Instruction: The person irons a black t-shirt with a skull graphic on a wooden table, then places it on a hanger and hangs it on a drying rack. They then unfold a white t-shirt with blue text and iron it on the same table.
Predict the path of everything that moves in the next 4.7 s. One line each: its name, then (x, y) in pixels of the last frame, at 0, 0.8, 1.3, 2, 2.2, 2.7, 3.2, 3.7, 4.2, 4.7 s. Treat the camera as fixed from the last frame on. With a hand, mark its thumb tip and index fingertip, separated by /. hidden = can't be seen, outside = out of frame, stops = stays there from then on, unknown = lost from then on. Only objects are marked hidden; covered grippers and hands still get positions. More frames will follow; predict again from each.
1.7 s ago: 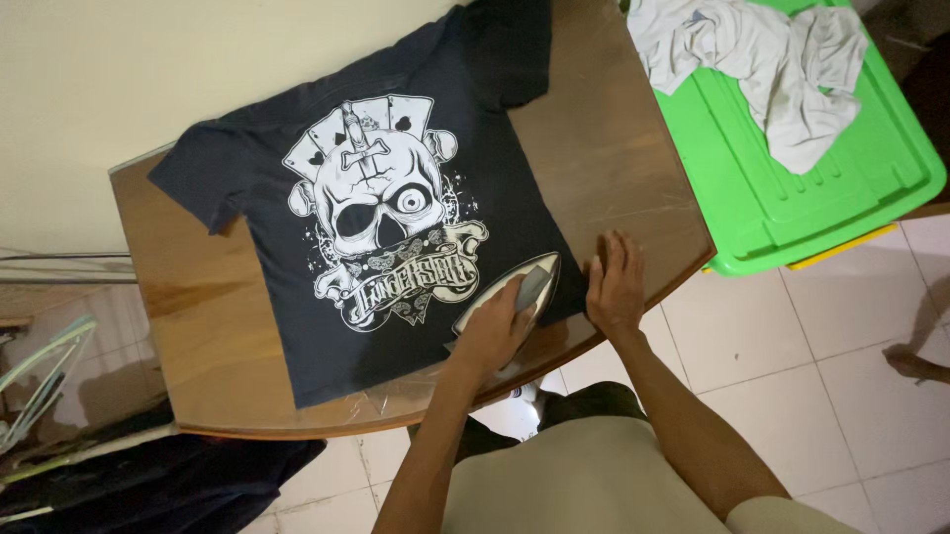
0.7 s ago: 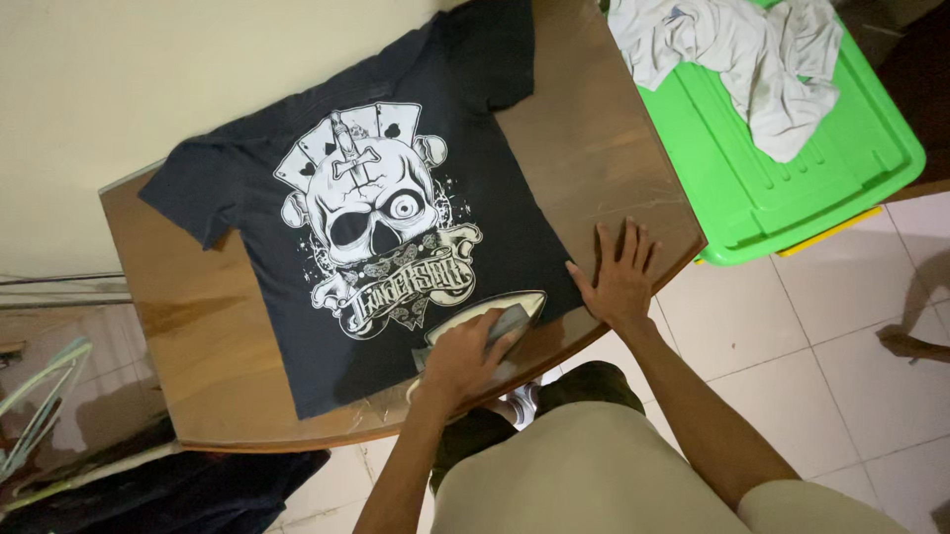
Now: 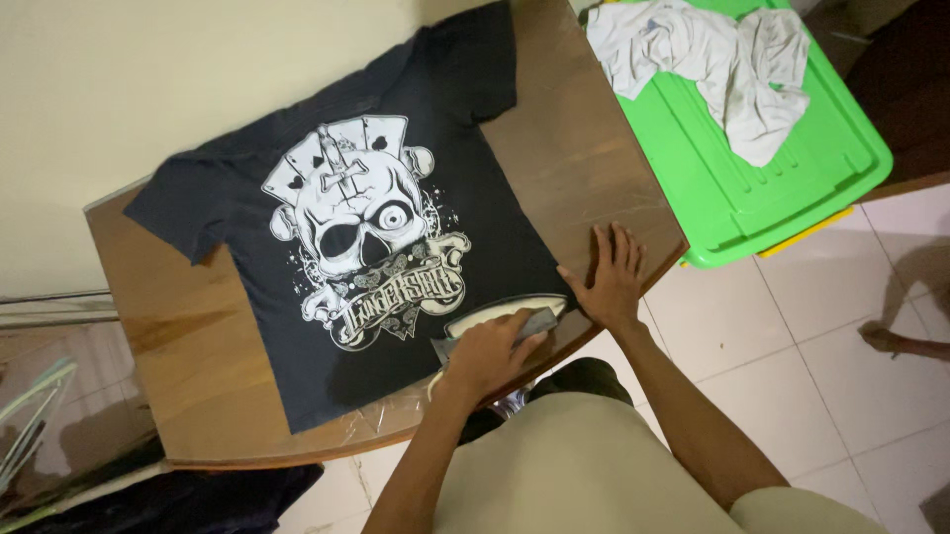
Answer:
gray-blue clothes iron: (500, 328) (512, 283) (515, 252) (516, 239) (514, 238) (486, 270) (314, 390) (174, 461) (99, 444) (82, 378)
left hand: (541, 337)/(530, 313) (510, 254)/(494, 258) (514, 220)/(495, 225) (510, 209)/(494, 217) (512, 205)/(497, 215) (485, 249)/(477, 257) (282, 389)/(322, 404) (165, 459)/(202, 471) (125, 451)/(166, 450) (118, 394)/(145, 385)
right hand: (562, 272)/(600, 229) (568, 271)/(604, 233) (567, 270)/(601, 231) (568, 270)/(602, 230) (571, 268)/(602, 231) (571, 268)/(598, 234) (565, 263)/(590, 237) (396, 367)/(401, 331) (274, 418)/(276, 383) (205, 411)/(209, 375)

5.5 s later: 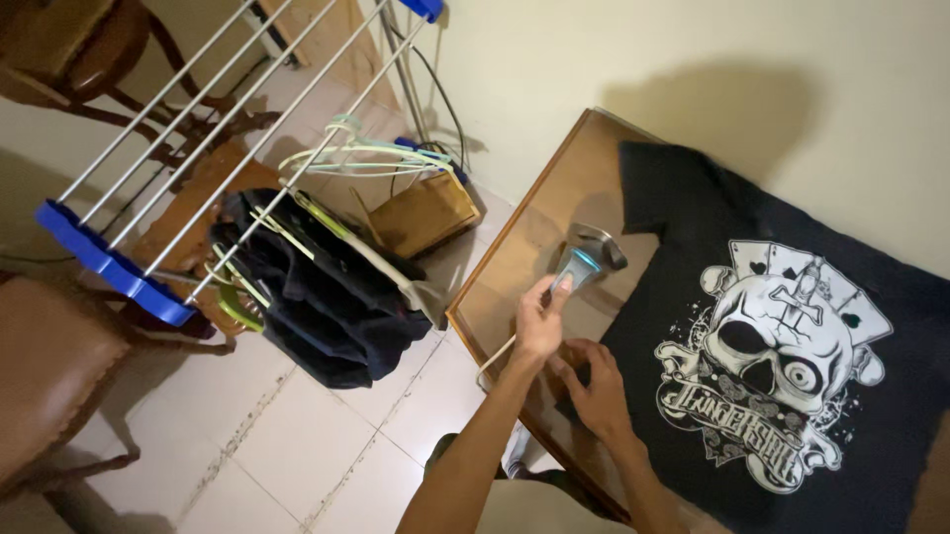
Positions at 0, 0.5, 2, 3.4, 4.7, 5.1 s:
gray-blue clothes iron: (585, 260) (568, 217) (586, 222) stops
pale yellow plastic hanger: (364, 157) (364, 157) (376, 180) (405, 170) (524, 319) (681, 396)
left hand: (567, 281)/(569, 290) (545, 231)/(551, 234) (394, 162)/(400, 166) (400, 153)/(406, 163) (580, 343)/(582, 349) (639, 398)/(630, 417)
right hand: (559, 365)/(570, 346) (558, 365)/(569, 348) (443, 221)/(454, 212) (450, 242)/(461, 230) (586, 365)/(598, 340) (738, 464)/(741, 448)

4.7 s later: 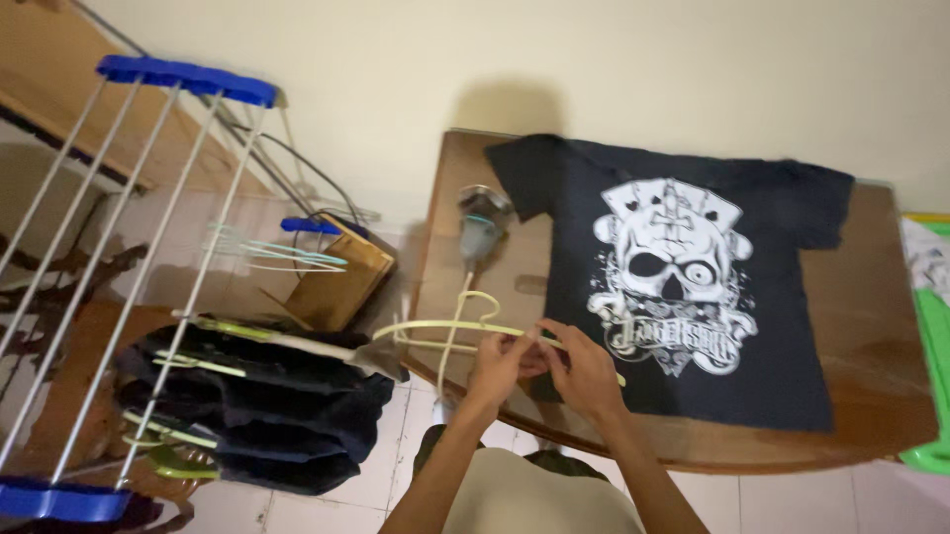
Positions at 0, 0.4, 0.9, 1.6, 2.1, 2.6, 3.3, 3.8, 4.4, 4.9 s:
black skull-print t-shirt: (674, 273) (674, 273) (674, 273) (674, 273) (674, 273) (674, 273) (677, 298) (667, 339) (670, 354) (663, 357)
pale yellow plastic hanger: (475, 331) (636, 334) (755, 323) (856, 264) (908, 302) (933, 294) stops
left hand: (531, 329)/(536, 334) (600, 353)/(601, 373) (650, 327)/(636, 321) (656, 336)/(637, 301) (660, 322)/(640, 289) (639, 309)/(614, 278) (625, 340)/(603, 304) (615, 387)/(592, 349) (621, 396)/(594, 358) (664, 331)/(650, 300)
right hand: (543, 344)/(543, 319) (698, 368)/(694, 354) (806, 354)/(799, 350) (845, 313)/(837, 310) (908, 347)/(899, 346) (841, 312)/(869, 315) (742, 353)/(775, 326) (734, 398)/(768, 368) (761, 411)/(802, 390) (865, 351)/(912, 355)

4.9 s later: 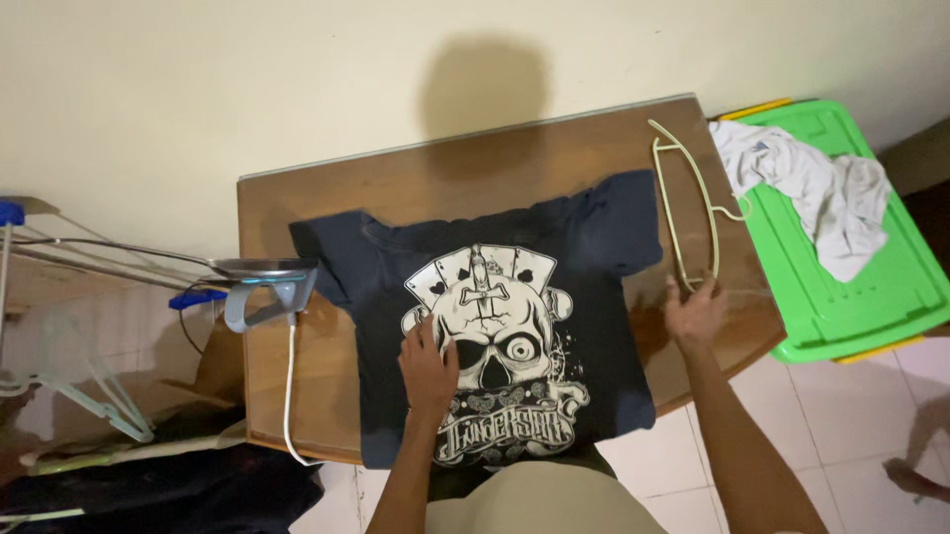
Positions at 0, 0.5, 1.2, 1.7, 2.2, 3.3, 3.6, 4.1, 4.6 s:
black skull-print t-shirt: (493, 353) (493, 353) (493, 353) (493, 353) (494, 338) stops
pale yellow plastic hanger: (693, 211) (692, 195) (684, 174) (532, 203) (525, 195) (531, 132) (525, 129) (543, 151) (522, 151)
left hand: (451, 343)/(429, 316) (440, 288)/(422, 263) (415, 266)/(413, 239) (412, 235)/(408, 227) (401, 191)/(398, 183) (399, 175)/(400, 168) stops
right hand: (668, 280)/(710, 268) (686, 247)/(701, 238) (700, 225)/(709, 209) (592, 240)/(587, 225) (595, 225)/(583, 206) (597, 137)/(581, 124) (593, 141)/(579, 128) (608, 164)/(595, 154) (582, 150)/(570, 143)

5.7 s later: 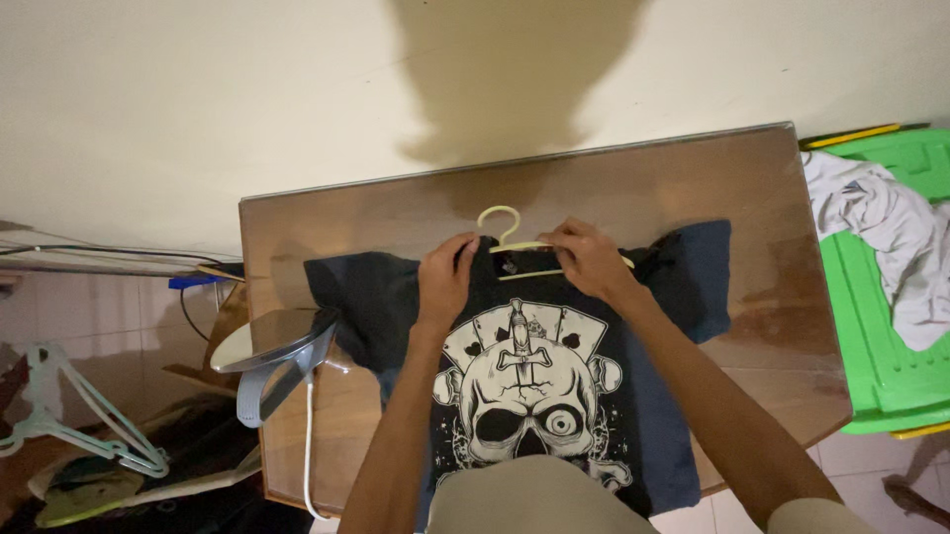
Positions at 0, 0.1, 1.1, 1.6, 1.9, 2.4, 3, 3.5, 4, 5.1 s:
pale yellow plastic hanger: (508, 255) (502, 257) (467, 279) (450, 266) (446, 256) (453, 243) (463, 239) (518, 235) (518, 246) (572, 245)
left hand: (474, 243)/(473, 234) (481, 243)/(480, 236) (468, 271)/(466, 262) (445, 261)/(442, 252) (442, 243)/(438, 238) (448, 229)/(445, 226) (463, 225)/(462, 219) (520, 220)/(513, 211) (489, 239)/(483, 216) (479, 260)/(462, 244)
right hand: (559, 251)/(541, 239) (552, 252)/(534, 241) (559, 284)/(565, 262) (586, 265)/(585, 256) (610, 249)/(607, 251) (603, 242)/(610, 250) (606, 240)/(608, 242) (582, 221)/(589, 221) (557, 245)/(562, 234) (619, 248)/(628, 237)

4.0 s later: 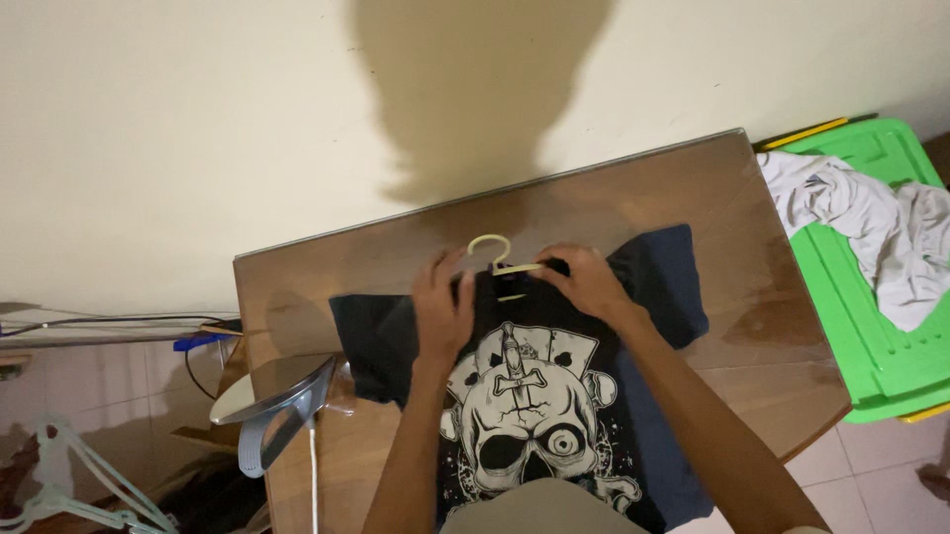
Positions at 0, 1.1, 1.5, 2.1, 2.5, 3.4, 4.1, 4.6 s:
black skull-print t-shirt: (533, 444) (534, 454) (532, 455) (536, 495) (542, 516) outside outside outside
pale yellow plastic hanger: (497, 277) (549, 270) (543, 296) (549, 331) (589, 375) (510, 523) outside outside
left hand: (468, 274)/(459, 253) (462, 295)/(444, 281) (475, 316)/(457, 314) (465, 355)/(447, 354) (499, 400)/(477, 392) outside outside outside
right hand: (534, 271)/(539, 260) (594, 267)/(602, 256) (589, 290)/(592, 276) (633, 327)/(642, 312) (676, 373)/(692, 362) (628, 505)/(627, 476) outside outside

